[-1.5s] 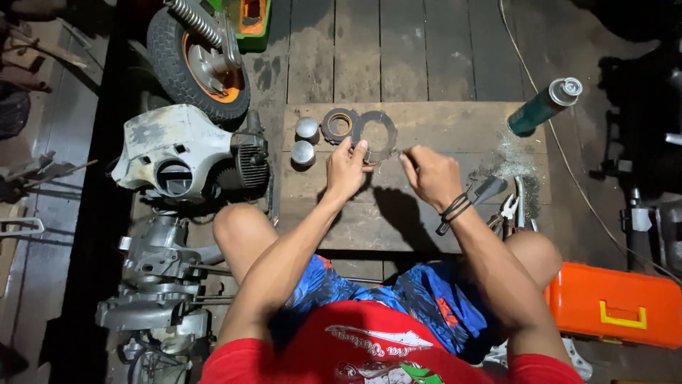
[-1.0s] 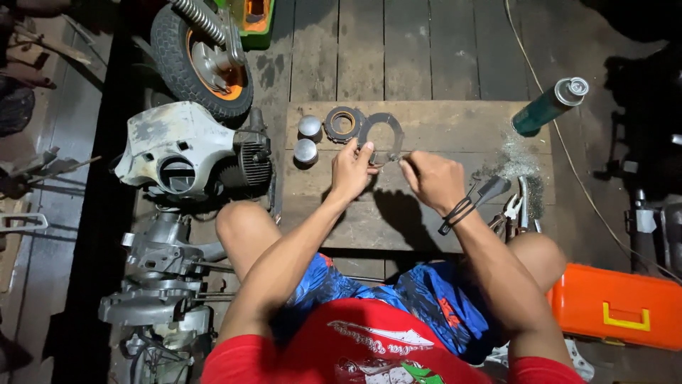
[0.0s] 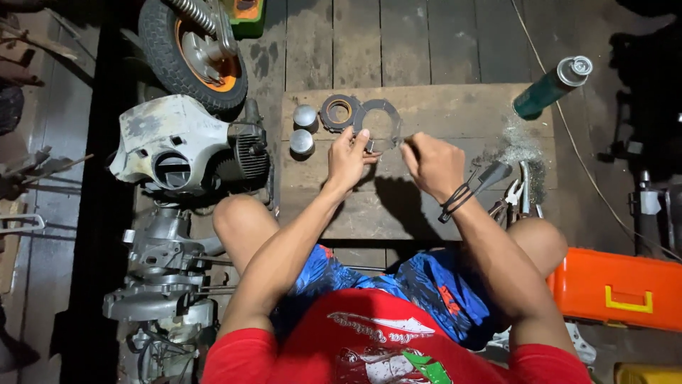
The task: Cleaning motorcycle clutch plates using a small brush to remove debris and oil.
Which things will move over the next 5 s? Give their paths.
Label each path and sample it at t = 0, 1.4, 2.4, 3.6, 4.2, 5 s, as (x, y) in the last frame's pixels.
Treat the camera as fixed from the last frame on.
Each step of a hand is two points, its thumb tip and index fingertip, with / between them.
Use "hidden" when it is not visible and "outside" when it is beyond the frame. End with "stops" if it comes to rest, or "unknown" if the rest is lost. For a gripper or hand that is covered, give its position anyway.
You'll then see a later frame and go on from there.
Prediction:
small dark wire brush: (403, 142) (405, 137) (409, 136) (430, 122) stops
right hand: (404, 145)/(415, 149) (410, 140)/(413, 140) (415, 139)/(422, 143) (427, 130)/(431, 124) (439, 118)/(431, 123) (435, 124)/(425, 124)

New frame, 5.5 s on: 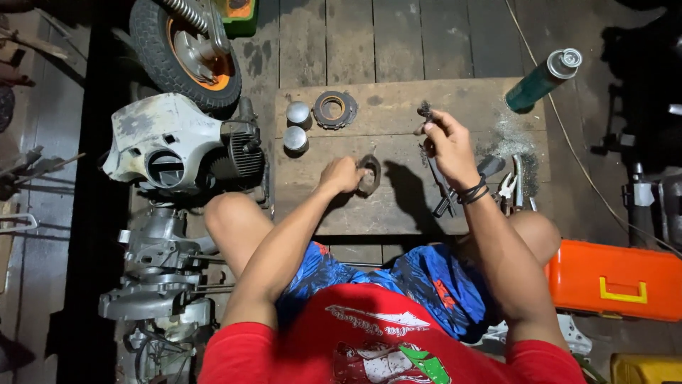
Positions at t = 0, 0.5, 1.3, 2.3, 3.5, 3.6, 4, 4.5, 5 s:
small dark wire brush: (426, 113) (405, 126) (384, 136) (392, 167) (398, 144) stops
left hand: (365, 173)/(357, 168) (382, 140)/(379, 131) (377, 134)/(374, 130) (383, 165)/(383, 147) (390, 155)/(392, 136) (387, 153)/(388, 138) (387, 147)/(383, 139) (387, 147)/(382, 141) (387, 146)/(377, 145)
right hand: (429, 126)/(423, 113) (405, 141)/(410, 129) (388, 148)/(390, 142) (401, 174)/(398, 170) (402, 152)/(399, 144) stops

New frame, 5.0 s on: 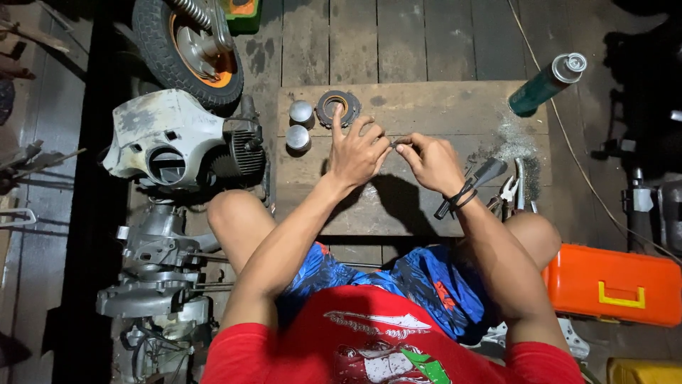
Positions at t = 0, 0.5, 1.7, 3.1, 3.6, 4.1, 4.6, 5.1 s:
left hand: (391, 145)/(381, 144) (388, 142)/(380, 144) (389, 152)/(386, 143) (388, 145)/(376, 145) (386, 158)/(379, 152) (386, 154)/(383, 146) (388, 146)/(381, 145) (388, 137)/(385, 139)

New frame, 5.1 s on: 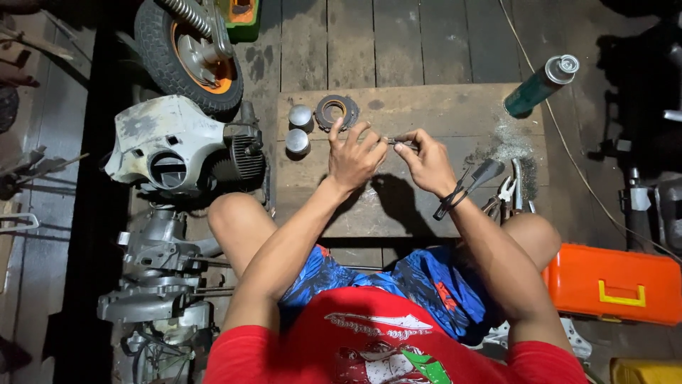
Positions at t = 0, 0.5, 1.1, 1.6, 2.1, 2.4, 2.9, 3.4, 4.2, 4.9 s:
thin gray clutch plate ring: (364, 187) (364, 187) (364, 187) (364, 182) (366, 181) (364, 181) (359, 181) (377, 168) (382, 163) (386, 161)
small dark wire brush: (396, 141) (395, 141) (398, 142) (412, 147) (417, 142) (428, 131) (425, 152) (410, 159) (413, 157) (416, 153)
left hand: (384, 139)/(380, 141) (381, 136)/(379, 140) (358, 146)/(360, 140) (362, 199)/(361, 162) (365, 197)/(359, 166) (367, 176)/(366, 170) (367, 163)/(359, 165) (377, 152)/(374, 153) stops
right hand: (399, 148)/(401, 141) (399, 143)/(402, 152) (404, 149)/(406, 142) (414, 157)/(417, 148) (417, 153)/(422, 142) (430, 144)/(433, 132) (429, 159)/(429, 149) (395, 167)/(397, 163) (395, 165)/(399, 165) (399, 159)/(404, 165)

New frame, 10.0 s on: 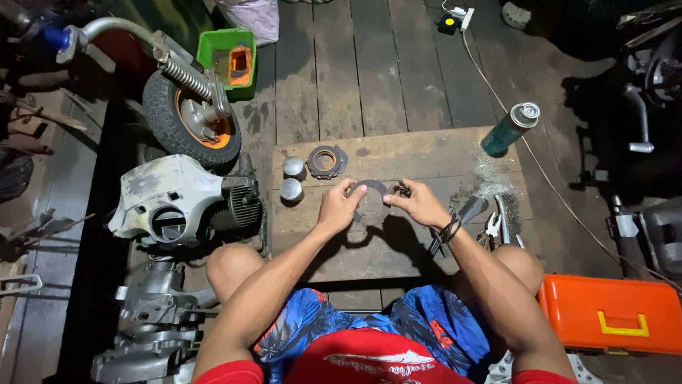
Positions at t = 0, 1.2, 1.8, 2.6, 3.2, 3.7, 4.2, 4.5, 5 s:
thin gray clutch plate ring: (370, 202) (375, 182) (358, 162) (363, 172) (368, 173) (367, 173) (365, 168) (350, 154) (354, 162)
small dark wire brush: (403, 190) (411, 175) (388, 178) (383, 186) (387, 188) (396, 181) (418, 160) (413, 166) (412, 152)
left hand: (364, 191)/(363, 193) (362, 189)/(361, 178) (345, 174)/(342, 166) (351, 180)/(350, 172) (353, 181)/(354, 171) (353, 181)/(354, 169) (348, 177)/(350, 168) (335, 166)/(333, 155) (340, 171)/(338, 157)
right hand: (385, 201)/(393, 200) (399, 178)/(404, 186) (392, 182)/(391, 177) (386, 191)/(393, 191) (392, 191)/(395, 187) (395, 186)/(400, 186) (416, 166)/(420, 164) (420, 171)/(419, 166) (422, 158)/(418, 150)

